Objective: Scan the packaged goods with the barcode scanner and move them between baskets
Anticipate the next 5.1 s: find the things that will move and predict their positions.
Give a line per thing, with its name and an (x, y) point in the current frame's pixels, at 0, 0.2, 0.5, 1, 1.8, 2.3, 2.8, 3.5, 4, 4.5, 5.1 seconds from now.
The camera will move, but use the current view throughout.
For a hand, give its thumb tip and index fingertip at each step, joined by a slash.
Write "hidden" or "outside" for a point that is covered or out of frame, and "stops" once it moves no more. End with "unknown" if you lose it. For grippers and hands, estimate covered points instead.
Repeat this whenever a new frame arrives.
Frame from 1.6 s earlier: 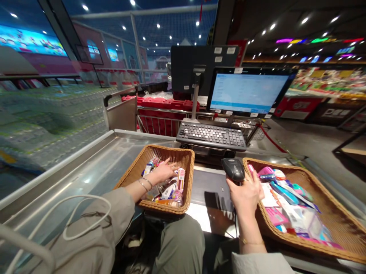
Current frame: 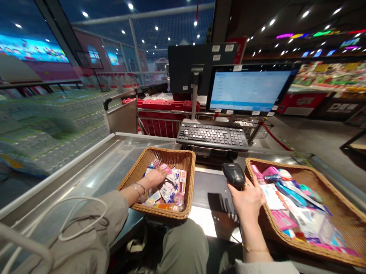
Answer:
black handheld barcode scanner: (234, 174) (235, 175) (234, 175) (234, 175) (232, 175) (227, 176) (226, 177) (228, 177) (257, 182) (302, 192) outside
slim white packet with dark blue end: hidden hidden hidden (171, 173) (198, 155) (210, 157) (212, 157) (216, 156) (227, 160) (250, 167) (277, 190)
right hand: (231, 181)/(236, 177) (233, 181)/(236, 179) (232, 180)/(235, 178) (232, 181)/(236, 178) (230, 182)/(233, 178) (226, 184)/(229, 180) (225, 184)/(227, 181) (228, 185)/(229, 180) (254, 190)/(260, 182) (294, 198)/(304, 195) (351, 217)/(362, 219)

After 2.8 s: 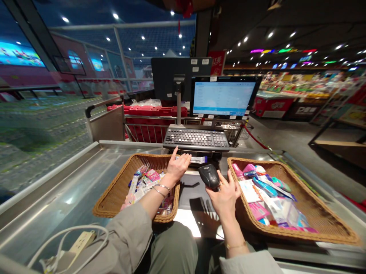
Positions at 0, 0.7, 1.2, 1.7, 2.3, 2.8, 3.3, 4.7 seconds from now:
black handheld barcode scanner: (209, 177) (210, 176) (234, 179) (269, 183) (316, 196) (331, 203) (310, 194) (221, 172)
slim white packet with dark blue end: (198, 160) (201, 158) (211, 161) (231, 166) (254, 185) (257, 193) stops
left hand: (189, 162)/(194, 156) (193, 160)/(196, 155) (203, 162)/(206, 157) (224, 165)/(228, 161) (248, 177)/(253, 177) (255, 185)/(261, 184) (245, 183)/(253, 178) (165, 176)/(173, 172)
right hand: (209, 184)/(210, 180) (211, 184)/(212, 180) (232, 186)/(237, 179) (263, 189)/(271, 186) (303, 200)/(312, 201) (315, 206)/(324, 207) (299, 200)/(309, 199) (218, 179)/(224, 173)

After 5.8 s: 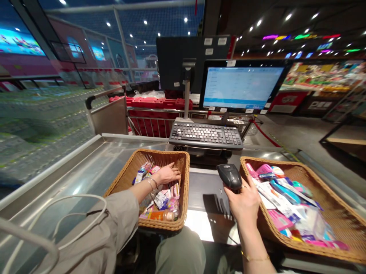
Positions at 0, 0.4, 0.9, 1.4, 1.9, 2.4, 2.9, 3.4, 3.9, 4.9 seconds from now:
black handheld barcode scanner: (230, 177) (227, 177) (227, 178) (228, 179) (227, 179) (226, 179) (224, 180) (222, 182) (220, 183) (226, 182)
slim red and pink box: (176, 188) (174, 185) (169, 172) (170, 159) (184, 157) (202, 160) (211, 163) (210, 164) (209, 165) (212, 165)
left hand: (175, 178)/(177, 179) (166, 177)/(169, 176) (160, 172)/(163, 167) (161, 161)/(164, 155) (173, 161)/(176, 152) (189, 163)/(192, 154) (198, 166)/(202, 157) stops
right hand: (227, 184)/(232, 178) (224, 184)/(229, 179) (225, 185)/(229, 179) (226, 187)/(231, 179) (228, 189)/(230, 181) (226, 190)/(228, 184) (226, 191)/(226, 185) (225, 193)/(224, 184) (224, 193)/(223, 186) (230, 193)/(230, 184)

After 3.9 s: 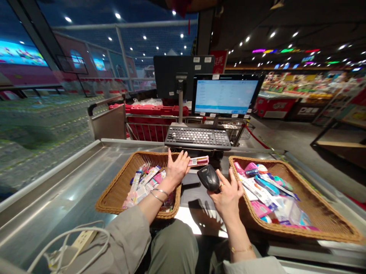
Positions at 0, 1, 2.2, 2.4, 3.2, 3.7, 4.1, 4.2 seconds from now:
black handheld barcode scanner: (209, 178) (213, 176) (265, 180) (278, 183) (324, 198) (348, 209) (346, 209) (338, 206)
slim red and pink box: (198, 161) (201, 161) (236, 160) (245, 162) (271, 175) (291, 186) (298, 203) (299, 216)
left hand: (190, 165)/(192, 158) (191, 165)/(193, 158) (224, 165)/(226, 157) (233, 168)/(235, 158) (260, 178)/(259, 171) (278, 184)/(278, 178) (283, 192)/(283, 173) (281, 192)/(280, 172)
right hand: (212, 187)/(211, 180) (217, 185)/(217, 178) (261, 188)/(269, 183) (273, 191)/(282, 187) (312, 198)/(319, 204) (332, 209)/(352, 213) (330, 209)/(342, 213) (324, 206)/(333, 211)

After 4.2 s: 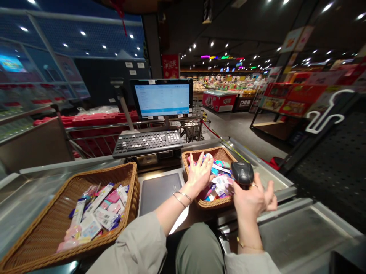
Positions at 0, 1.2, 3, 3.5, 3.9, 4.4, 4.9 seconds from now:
black handheld barcode scanner: (242, 174) (159, 171) (158, 178) stops
slim white box with blue end: hidden hidden (118, 208) (125, 201) (120, 192) (117, 182) (126, 170)
left hand: (216, 174)/(213, 159) (124, 187)/(124, 173) (107, 218)/(109, 212) (113, 210)/(115, 206) (110, 196)/(114, 192) (103, 185)/(110, 180) (117, 175)/(120, 169)
right hand: (235, 177)/(241, 178) (160, 180)/(163, 175) (157, 186)/(161, 181) stops

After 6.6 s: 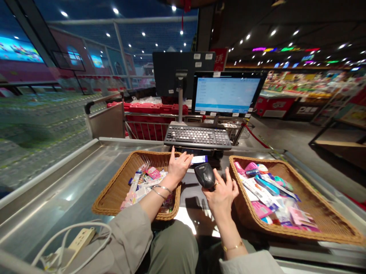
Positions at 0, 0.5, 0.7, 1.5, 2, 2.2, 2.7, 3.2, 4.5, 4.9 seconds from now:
black handheld barcode scanner: (205, 175) (204, 176) (205, 176) (238, 176) (274, 182) (289, 187) (333, 203) (317, 198) (209, 167) (196, 169)
slim white box with blue end: (198, 159) (199, 159) (199, 159) (225, 159) (249, 169) (256, 176) (274, 197) (271, 199) hidden hidden
left hand: (193, 162)/(195, 157) (193, 162)/(195, 156) (194, 161)/(195, 156) (217, 162)/(219, 156) (240, 168)/(244, 164) (247, 172)/(251, 170) (266, 188)/(271, 191) (258, 184)/(265, 181) (182, 172)/(185, 164) (166, 177)/(172, 171)
right hand: (207, 184)/(207, 182) (208, 185)/(207, 178) (208, 185)/(209, 176) (237, 184)/(246, 176) (269, 189)/(280, 185) (281, 192)/(292, 190) (318, 204)/(343, 203) (306, 201)/(319, 201) (209, 176)/(213, 170) (197, 177)/(198, 174)

